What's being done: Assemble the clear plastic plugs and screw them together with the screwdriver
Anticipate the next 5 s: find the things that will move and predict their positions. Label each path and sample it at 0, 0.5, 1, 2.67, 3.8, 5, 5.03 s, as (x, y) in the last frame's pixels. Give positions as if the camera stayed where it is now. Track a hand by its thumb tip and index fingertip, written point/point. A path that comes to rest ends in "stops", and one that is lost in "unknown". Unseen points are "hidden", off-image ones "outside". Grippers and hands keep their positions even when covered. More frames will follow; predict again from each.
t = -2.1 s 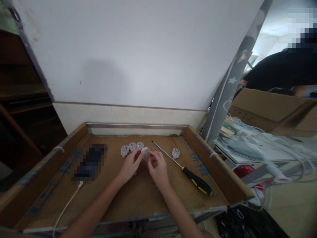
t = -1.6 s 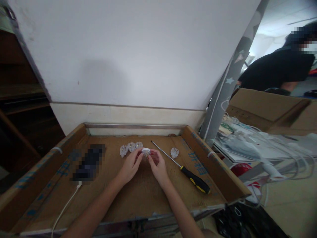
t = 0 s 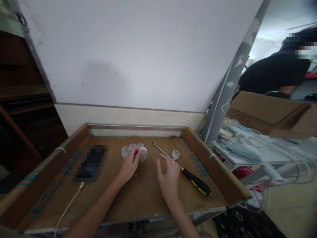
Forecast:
black and yellow screwdriver: (188, 173) (188, 176) (215, 192) hidden hidden (199, 175) (199, 175)
clear plastic plug: (143, 153) (135, 148) (135, 147) (146, 168) stops
left hand: (140, 151)/(142, 149) (134, 148)/(134, 144) (133, 147)/(134, 143) (149, 165)/(149, 162) (150, 165)/(150, 164) (151, 176)/(149, 166) (151, 176)/(149, 166)
right hand: (158, 162)/(161, 156) (199, 191)/(204, 184) (277, 213)/(252, 193) unknown

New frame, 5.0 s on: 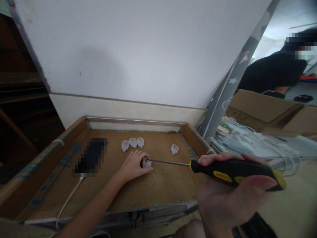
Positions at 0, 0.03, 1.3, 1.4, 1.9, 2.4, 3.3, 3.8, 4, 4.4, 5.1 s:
black and yellow screwdriver: (208, 168) (208, 168) (169, 132) (161, 130) (158, 131) (163, 128) (157, 124) (157, 127) (162, 125) (162, 126) (159, 126)
right hand: (277, 179)/(244, 154) (278, 180)/(243, 154) (180, 110)/(178, 99) (172, 107)/(166, 97) (156, 96)/(158, 102) (158, 94)/(159, 92) (156, 91)/(151, 91) (154, 106)/(149, 100) (156, 102)/(155, 95) (154, 107)/(154, 97) (153, 106)/(150, 97)

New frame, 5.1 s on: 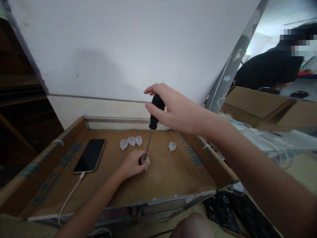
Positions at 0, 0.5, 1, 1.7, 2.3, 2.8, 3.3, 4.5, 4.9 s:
black and yellow screwdriver: (154, 124) (152, 127) (154, 125) (160, 123) (158, 127) (165, 125) (165, 125) (168, 126) (196, 138)
clear plastic plug: (146, 160) (146, 160) (145, 159) (146, 158) (146, 160) (145, 160) (145, 160) (144, 157) (151, 145)
left hand: (148, 162)/(149, 156) (149, 162)/(149, 156) (148, 162)/(149, 156) (149, 162)/(149, 156) (149, 162)/(149, 156) (148, 166)/(149, 155) (149, 166)/(149, 156) (148, 162)/(147, 152) (153, 149)/(153, 142)
right hand: (147, 104)/(144, 96) (145, 108)/(144, 97) (145, 105)/(149, 94) (154, 102)/(157, 94) (151, 110)/(153, 101) (168, 115)/(163, 107) (169, 115)/(164, 106) (174, 114)/(172, 106) (199, 125)/(199, 119)

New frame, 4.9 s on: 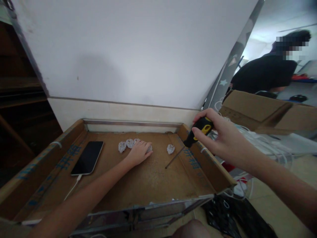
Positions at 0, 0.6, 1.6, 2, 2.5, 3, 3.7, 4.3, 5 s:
black and yellow screwdriver: (190, 141) (194, 150) (172, 147) (160, 139) (158, 136) (154, 136) (152, 133) (155, 132) (156, 132)
clear plastic plug: (170, 149) (171, 149) (142, 172) (142, 172) (143, 172) (143, 172) (144, 168) (144, 169) (144, 166)
left hand: (151, 152)/(151, 145) (172, 153)/(172, 149) (148, 177)/(147, 167) (148, 176)/(147, 167) (148, 176)/(147, 167) (148, 177)/(147, 167) (147, 173)/(148, 162) (147, 172)/(147, 161) (145, 170)/(146, 160)
right hand: (193, 129)/(193, 123) (194, 131)/(200, 134) (184, 114)/(186, 127) (159, 111)/(165, 117) (151, 120)/(159, 120) (149, 124)/(145, 121) (150, 126)/(143, 117) (153, 123)/(145, 113) (145, 113)/(151, 116)

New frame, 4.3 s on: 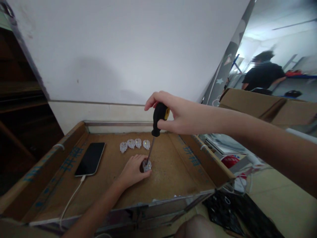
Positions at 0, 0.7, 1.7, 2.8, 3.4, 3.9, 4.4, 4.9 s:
right hand: (155, 121)/(147, 112) (147, 112)/(152, 114) (154, 126)/(150, 119) (157, 126)/(152, 117) (159, 125)/(155, 118) (159, 129)/(153, 121) (160, 128)/(151, 121) (158, 127)/(148, 116)

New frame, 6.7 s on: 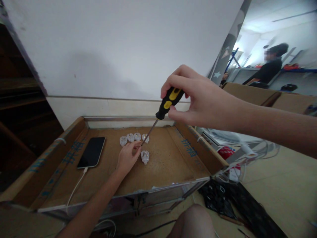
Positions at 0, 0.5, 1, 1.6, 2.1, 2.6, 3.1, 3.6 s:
black and yellow screwdriver: (162, 112) (189, 153) (179, 152) (181, 154) stops
clear plastic plug cover: hidden hidden hidden (145, 154) (151, 147) (142, 140) (147, 141) (150, 140)
left hand: (139, 148)/(141, 144) (139, 148)/(138, 142) (138, 152)/(138, 142) (144, 165)/(144, 146) (144, 152)/(145, 143) (140, 143)/(141, 141) (140, 144)/(141, 136) (137, 146)/(139, 144)
right hand: (170, 108)/(163, 97) (196, 165)/(192, 161) (174, 160)/(175, 152) (145, 156)/(146, 150) (150, 148)/(150, 143) (143, 142)/(140, 137) (148, 139)/(147, 139) (153, 137)/(151, 136)

